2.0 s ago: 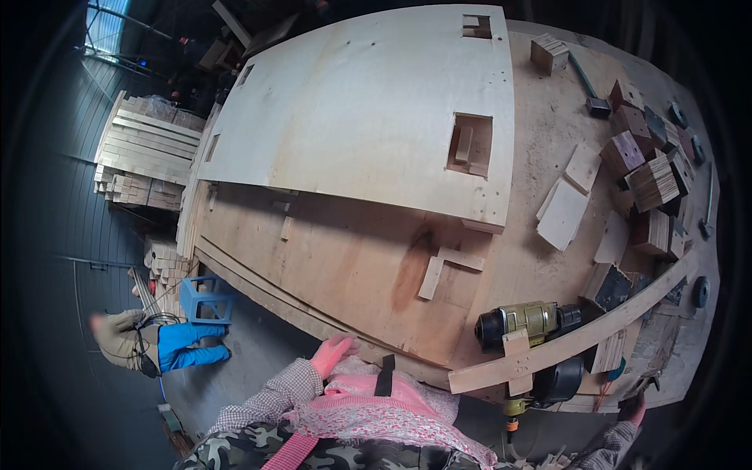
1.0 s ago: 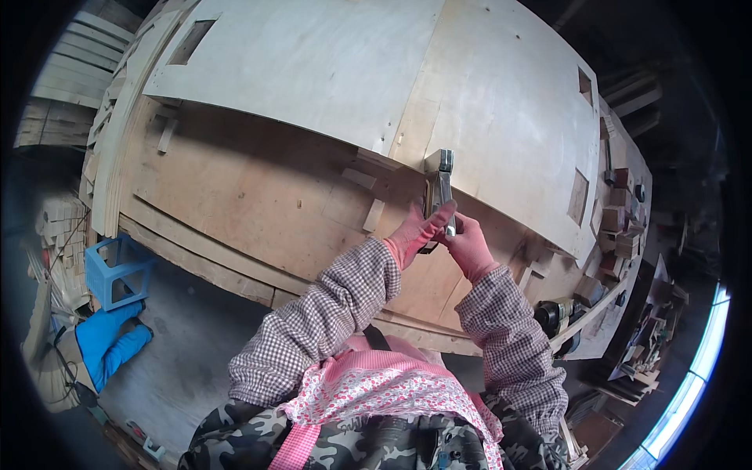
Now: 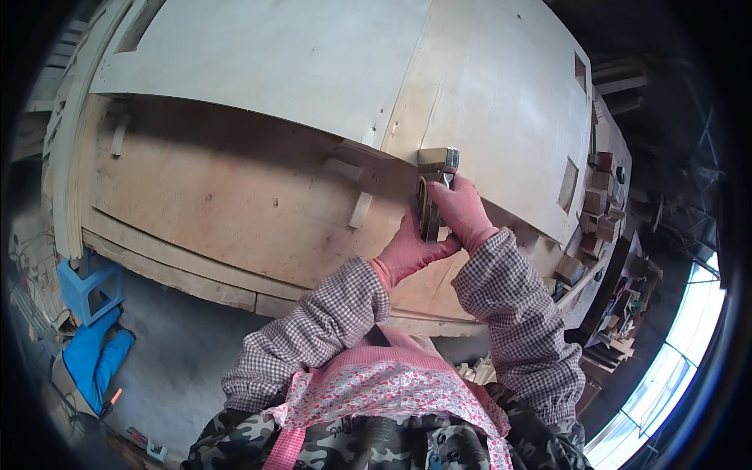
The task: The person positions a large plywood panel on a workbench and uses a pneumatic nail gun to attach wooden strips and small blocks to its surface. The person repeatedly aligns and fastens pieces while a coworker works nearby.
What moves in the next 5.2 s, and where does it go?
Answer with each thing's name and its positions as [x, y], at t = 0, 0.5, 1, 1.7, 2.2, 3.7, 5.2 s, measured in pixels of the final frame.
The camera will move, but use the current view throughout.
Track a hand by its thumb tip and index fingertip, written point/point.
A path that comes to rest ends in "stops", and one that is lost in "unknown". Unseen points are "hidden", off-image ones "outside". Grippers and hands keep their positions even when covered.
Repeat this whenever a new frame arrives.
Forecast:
metal staple gun: [435, 188] [433, 189] [438, 184] [442, 158] [438, 158] [446, 138] [444, 110]
left hand: [459, 243]/[437, 195] [455, 251]/[425, 194] [461, 239]/[436, 192] [467, 212]/[443, 178] [452, 212]/[423, 178] [465, 189]/[445, 177] [377, 244]/[369, 218]
right hand: [433, 184]/[434, 180] [421, 185]/[439, 183] [429, 176]/[437, 175] [431, 150]/[438, 152] [430, 149]/[446, 154] [439, 120]/[443, 126] [427, 119]/[442, 119]

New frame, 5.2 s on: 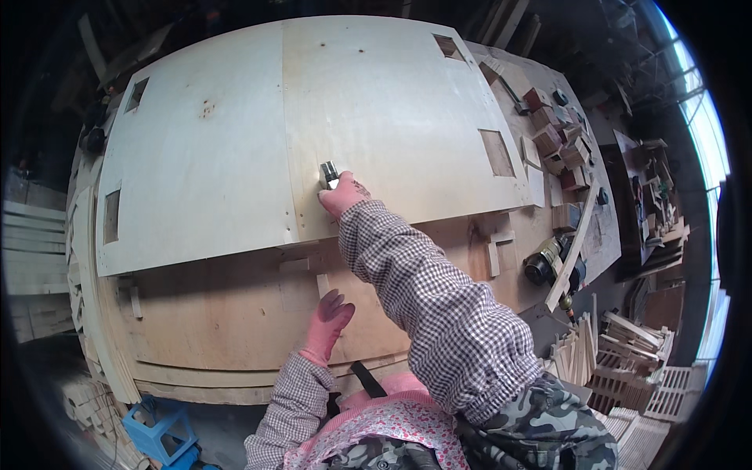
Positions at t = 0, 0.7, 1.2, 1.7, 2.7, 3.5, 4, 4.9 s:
metal staple gun: [330, 182] [547, 251] [543, 206] [546, 212] [556, 217] stops
large plywood panel with cutouts: [300, 123] [300, 123] [300, 123] [300, 123] [300, 123] [294, 117] [296, 56] [289, 9]
left hand: [347, 308]/[337, 292] [352, 374]/[345, 368] [360, 399]/[352, 395] [379, 385]/[369, 384] [240, 340]/[245, 333] [223, 248]/[236, 234] [219, 160]/[232, 151] [129, 222]/[133, 222]
right hand: [326, 196]/[344, 185] [538, 237]/[535, 239] [540, 201]/[537, 197] [551, 212]/[556, 207] [438, 273]/[436, 266] [429, 221]/[413, 221] [428, 129]/[411, 132] [493, 131]/[479, 130]

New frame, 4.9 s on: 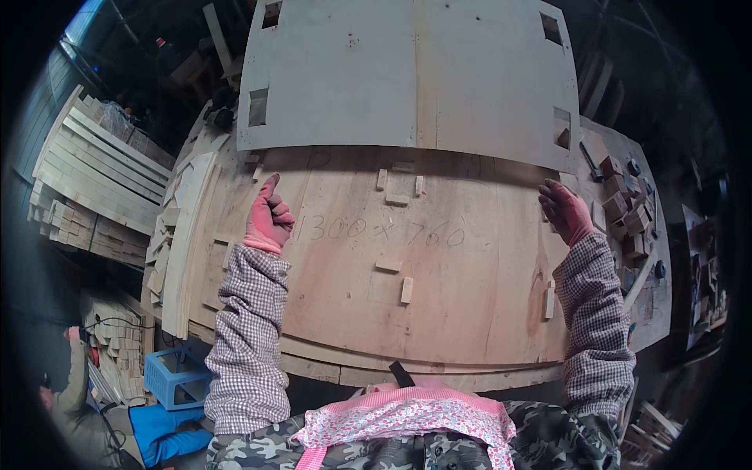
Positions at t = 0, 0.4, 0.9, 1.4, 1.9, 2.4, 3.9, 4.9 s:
large plywood panel with cutouts: [417, 65] [423, 50] [421, 76] [407, 273] [403, 276] [390, 186] [389, 194] [389, 194]
long narrow wooden strip with crosspiece: [640, 280] [640, 280] [640, 280] [640, 280] [640, 280] [640, 280] [649, 314] [666, 285]
left hand: [273, 181]/[274, 183] [274, 142]/[278, 121] [127, 60]/[216, 59] [307, 371]/[320, 362] [308, 380]/[321, 372] [298, 295]/[305, 288] [441, 349]/[444, 344] [454, 367]/[450, 359]
right hand: [556, 183]/[547, 182] [581, 176]/[583, 165] [711, 154]/[669, 142] [552, 382]/[531, 376] [515, 393]/[507, 388] [508, 321]/[502, 320] [600, 349]/[590, 352] [624, 337]/[614, 341]

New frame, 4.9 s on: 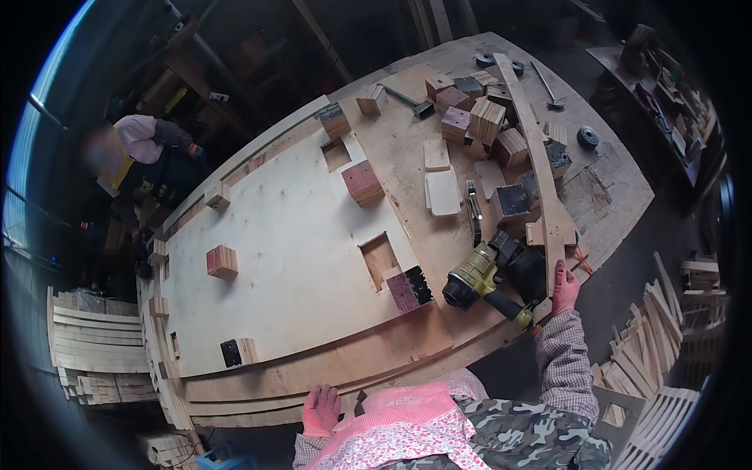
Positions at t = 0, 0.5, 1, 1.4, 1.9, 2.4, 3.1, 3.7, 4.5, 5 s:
long narrow wooden strip with crosspiece: [543, 176] [532, 146] [506, 149] stops
wide plywood plank: hidden hidden hidden hidden hidden [124, 302] [124, 302] [124, 302] [308, 217] [289, 250]
left hand: [313, 392]/[320, 384] [317, 388]/[325, 379] [320, 383]/[330, 375] [322, 387]/[317, 389] [298, 383]/[288, 386] [287, 383]/[286, 385] stops
right hand: [559, 262]/[552, 272] [579, 244]/[582, 251] [568, 209]/[577, 211] [475, 265]/[485, 253] [440, 323]/[442, 311] [403, 329]/[403, 319] [403, 335]/[401, 326] [382, 328]/[384, 300] [369, 297]/[384, 258] [358, 310]/[328, 311]

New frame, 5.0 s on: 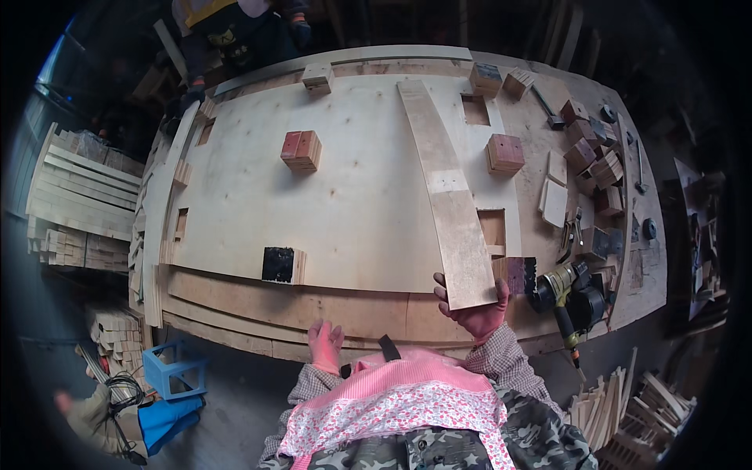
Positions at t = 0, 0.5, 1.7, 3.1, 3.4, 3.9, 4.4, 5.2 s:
wide plywood plank: [447, 182] [473, 179] [524, 164] [514, 186] [514, 197] [514, 203] [513, 201] [513, 207]
left hand: [327, 323]/[321, 319] [325, 323]/[318, 319] [332, 316]/[326, 311] [488, 265]/[475, 272] [500, 272]/[484, 281] [500, 275]/[487, 282] stops
right hand: [507, 280]/[452, 264] [510, 300]/[473, 263] [517, 275]/[533, 248] [531, 280]/[527, 274] [525, 290]/[521, 280] [527, 293]/[523, 279] [536, 290]/[535, 272] [546, 319]/[565, 294]

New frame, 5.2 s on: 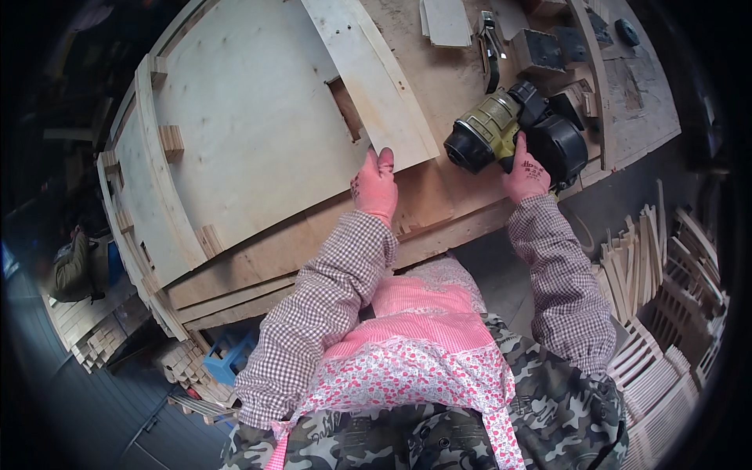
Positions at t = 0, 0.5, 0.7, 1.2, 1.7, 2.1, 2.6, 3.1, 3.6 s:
wide plywood plank: [364, 56] [361, 48] [357, 44] [359, 35] [350, 25] [338, 16] [338, 29] stops
green and black pneumatic nail gun: [515, 132] [550, 156] [536, 161] [465, 159] [514, 106] [525, 132] [518, 146] [523, 152] [522, 160]
left hand: [385, 153]/[379, 163] [391, 151]/[384, 159] [393, 149]/[387, 156] [385, 150]/[388, 155] [313, 158]/[313, 156] [336, 25]/[288, 28] [353, 6]/outside stops
right hand: [505, 175]/[523, 134] [567, 204]/[557, 192] [576, 234]/[561, 214] [509, 230]/[498, 198] [541, 166]/[528, 152] [526, 174]/[520, 146] [511, 189]/[517, 159] [510, 195]/[515, 157] [515, 203]/[517, 170]

